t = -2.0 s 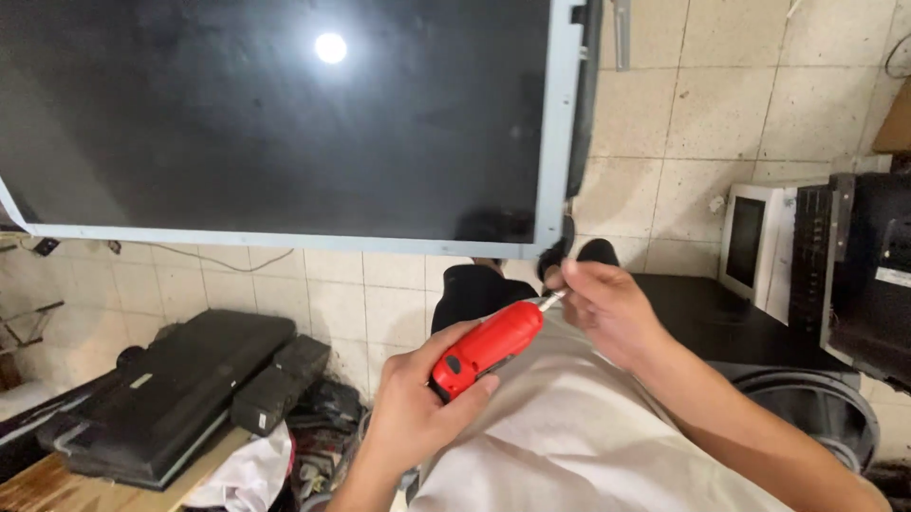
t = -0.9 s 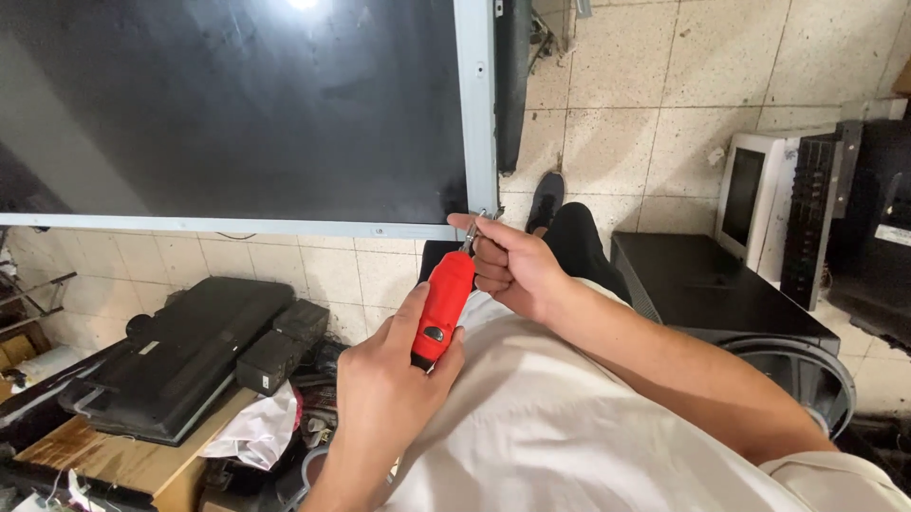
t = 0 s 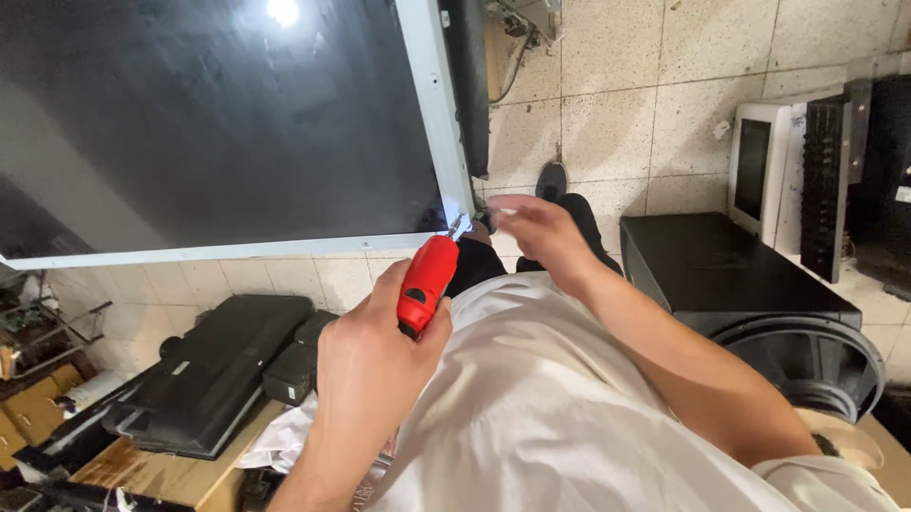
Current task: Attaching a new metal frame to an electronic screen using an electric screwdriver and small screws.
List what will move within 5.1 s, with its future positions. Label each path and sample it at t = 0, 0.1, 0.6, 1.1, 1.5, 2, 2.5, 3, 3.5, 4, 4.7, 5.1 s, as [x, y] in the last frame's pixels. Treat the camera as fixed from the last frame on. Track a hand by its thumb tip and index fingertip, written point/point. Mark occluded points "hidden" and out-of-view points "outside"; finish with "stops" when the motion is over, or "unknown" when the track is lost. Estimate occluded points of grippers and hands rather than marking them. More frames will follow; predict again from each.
red electric screwdriver: [428, 280] [427, 279] [427, 280] [427, 278] [428, 277] [423, 277] [416, 274] [385, 293] [352, 310] [374, 248] [424, 229] [426, 223]
handful of small screws: hidden hidden hidden hidden hidden hidden hidden [584, 220] [510, 227] [516, 152] [531, 124] hidden
left hand: [437, 309]/[409, 268] [436, 308]/[409, 267] [438, 306]/[409, 266] [437, 305]/[409, 264] [438, 305]/[409, 264] [436, 302]/[407, 267] [428, 297]/[400, 268] [386, 324]/[376, 284] [349, 351]/[348, 290] [380, 287]/[365, 238] [442, 257]/[411, 228] [441, 251]/[413, 222]
right hand: [496, 219]/[489, 207] [473, 229]/[473, 213] [462, 222]/[462, 226] [461, 223]/[464, 229] [461, 223]/[461, 228] [460, 223]/[458, 226] [461, 222]/[465, 224] [580, 203]/[572, 190] [508, 187]/[491, 182] [498, 117]/[501, 120] [506, 110]/[492, 109] [507, 116]/[500, 107]

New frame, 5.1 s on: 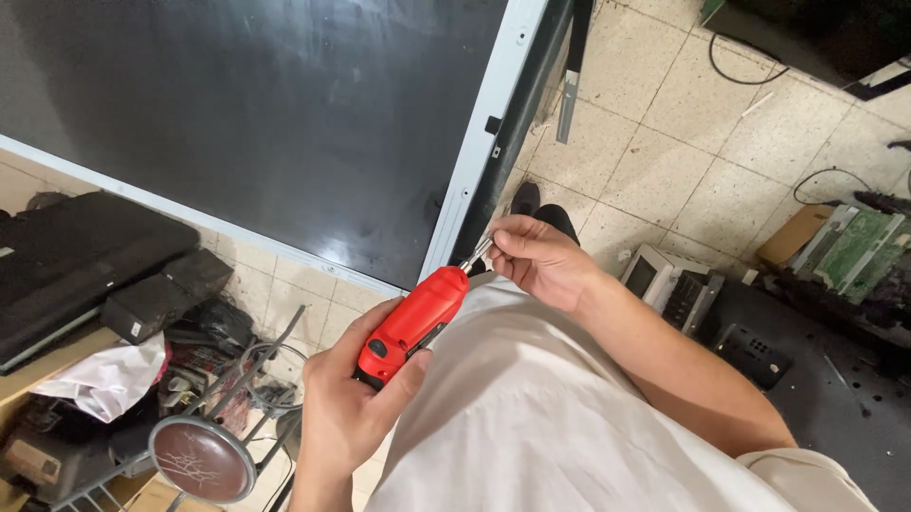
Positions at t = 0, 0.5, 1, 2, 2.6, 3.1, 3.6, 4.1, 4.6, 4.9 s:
red electric screwdriver: [416, 321] [403, 323] [409, 316] [431, 261] [429, 248] [425, 245] [425, 246] [422, 245] [419, 240] [388, 278]
small screw: [492, 239] [486, 244] [465, 227] [463, 204] [464, 193] stops
left hand: [422, 357]/[402, 310] [407, 358]/[388, 312] [419, 351]/[387, 298] [443, 290]/[414, 236] [437, 278]/[412, 227] [437, 273]/[408, 228] [437, 273]/[407, 228] [436, 269]/[406, 228] [433, 266]/[401, 233] [397, 310]/[370, 263]
right hand: [498, 239]/[496, 228] [487, 228]/[485, 237] [461, 206]/[449, 223] [468, 207]/[443, 210] [527, 212]/[511, 199] [453, 212]/[447, 202] [451, 213]/[448, 204] [450, 214]/[452, 204] [466, 206]/[460, 199] [549, 208]/[530, 187]

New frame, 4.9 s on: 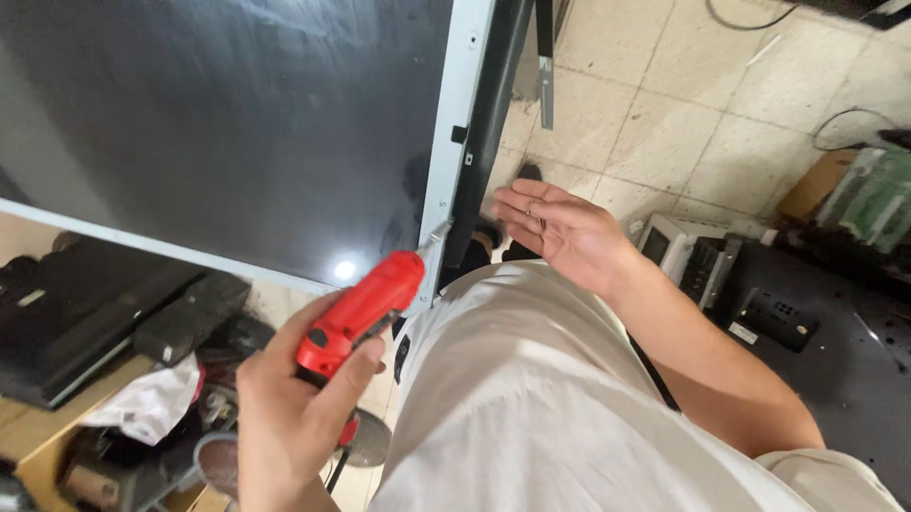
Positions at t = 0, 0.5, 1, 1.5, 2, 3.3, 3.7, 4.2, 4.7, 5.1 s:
red electric screwdriver: [366, 310] [362, 322] [391, 266] [428, 253] [428, 175] [417, 82] stops
handful of small screws: [538, 219] [506, 253] [513, 187] [521, 152] [495, 129] [538, 122] [560, 124] [566, 125] stops
small screw: hidden [510, 215] [508, 162] [503, 142] [469, 103] [476, 33] stops
left hand: [376, 344]/[347, 295] [362, 363]/[355, 299] [394, 303]/[379, 255] [447, 284]/[412, 246] [458, 213]/[395, 162] [442, 112]/[388, 72] [449, 102]/[388, 68] [445, 100]/[391, 62] stops
right hand: [532, 208]/[511, 187] [497, 201]/[486, 197] [491, 126]/[478, 131] [493, 100]/[477, 104] [471, 74]/[441, 78] [523, 62]/[491, 87] [551, 89]/[531, 89] [551, 112]/[530, 89] [548, 77]/[526, 80] [546, 72]/[527, 84]

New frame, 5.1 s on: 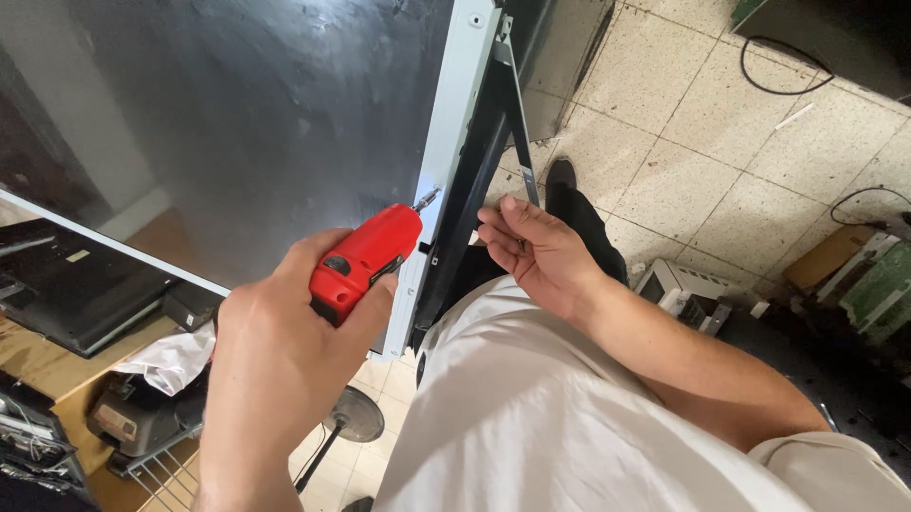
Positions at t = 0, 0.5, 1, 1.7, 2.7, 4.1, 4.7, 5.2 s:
red electric screwdriver: [369, 259] [362, 257] [354, 262] [356, 338] [437, 188] [446, 69] [441, 72] [438, 65]
handful of small screws: [524, 247] [515, 245] [513, 247] [487, 268] hidden hidden hidden hidden
small screw: hidden hidden hidden [470, 226] [489, 53] outside outside outside
left hand: [379, 287]/[351, 239] [374, 282]/[349, 245] [365, 286]/[345, 256] [357, 378]/[355, 324] [468, 234]/[397, 168] [483, 98]/[417, 59] [473, 89]/[408, 69] [476, 79]/[404, 61]
right hand: [509, 203]/[495, 206] [499, 204]/[494, 205] [501, 203]/[493, 212] [479, 214]/[469, 227] [496, 56]/[477, 67] [538, 53]/[516, 71] outside/[533, 6] outside/[533, 5]

